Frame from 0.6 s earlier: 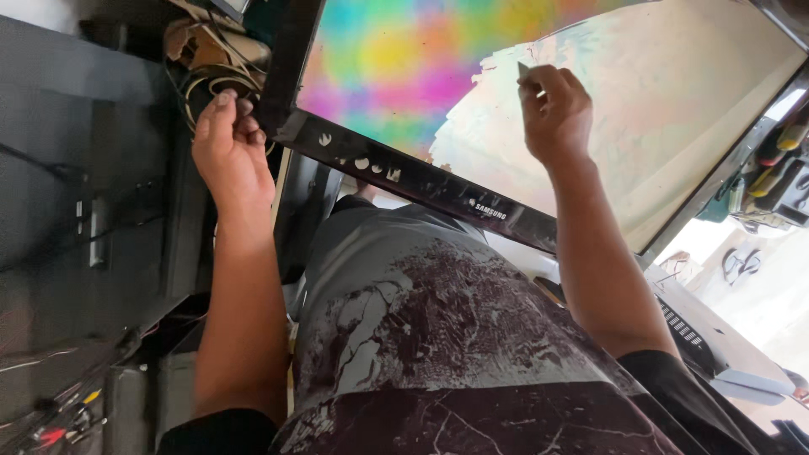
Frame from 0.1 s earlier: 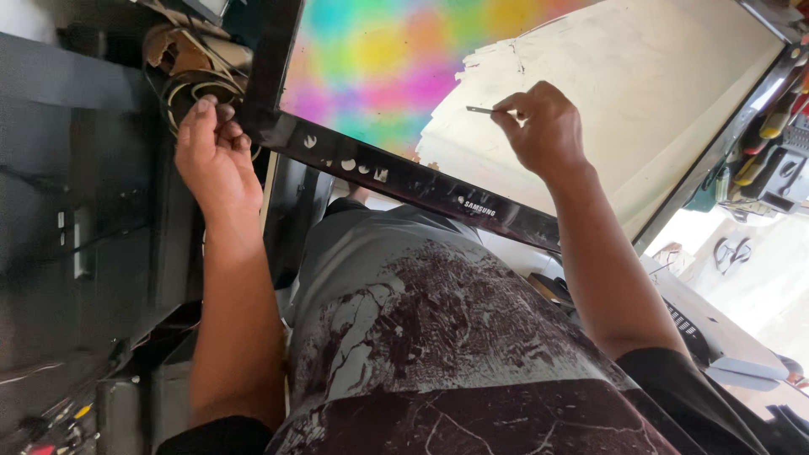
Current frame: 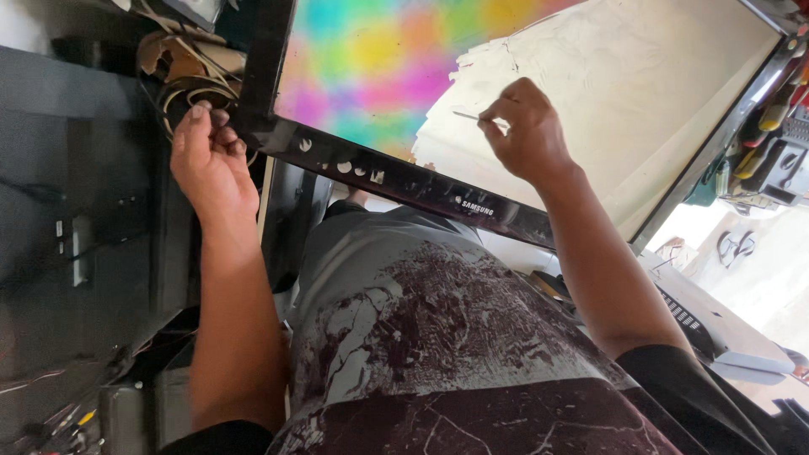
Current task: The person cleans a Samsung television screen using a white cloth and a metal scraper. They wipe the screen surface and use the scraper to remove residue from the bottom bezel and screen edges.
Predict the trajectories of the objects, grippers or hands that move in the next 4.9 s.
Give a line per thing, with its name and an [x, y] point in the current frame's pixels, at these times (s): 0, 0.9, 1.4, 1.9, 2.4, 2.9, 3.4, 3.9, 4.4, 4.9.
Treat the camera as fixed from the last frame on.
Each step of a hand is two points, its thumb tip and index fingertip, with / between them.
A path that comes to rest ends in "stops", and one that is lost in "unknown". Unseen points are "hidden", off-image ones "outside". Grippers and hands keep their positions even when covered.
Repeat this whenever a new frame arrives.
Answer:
small metal scraper blade: [468, 116] [429, 155] [426, 170] [411, 158] [425, 140] [464, 140] [451, 118] [464, 142] [472, 138] [464, 138]
left hand: [196, 113]/[205, 106] [196, 111]/[202, 108] [195, 114]/[201, 104] [198, 110]/[205, 107] [227, 164]/[232, 164] [267, 256]/[264, 258] [276, 228]/[270, 229] [285, 238]/[279, 240] [285, 228]/[279, 228] [276, 231]/[272, 231]
right hand: [479, 118]/[485, 117] [437, 162]/[436, 167] [439, 169]/[428, 173] [426, 160]/[419, 165] [440, 137]/[428, 142] [477, 135]/[466, 141] [466, 127]/[461, 132] [476, 148]/[472, 147] [476, 151]/[468, 153] [475, 146]/[468, 143]

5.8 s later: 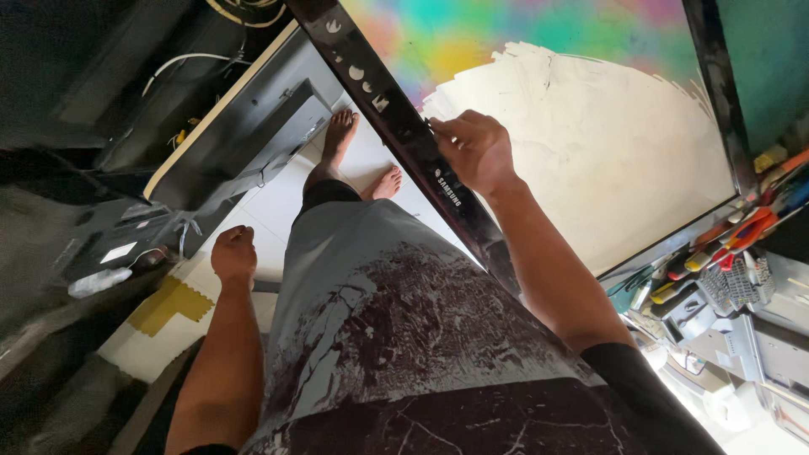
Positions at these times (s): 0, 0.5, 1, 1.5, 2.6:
small metal scraper blade: [431, 123] [449, 146] [447, 93] [435, 102] [486, 69]
right hand: [441, 133]/[435, 128] [458, 147]/[455, 152] [451, 111]/[444, 107] [441, 118]/[434, 114] [479, 87]/[470, 84]

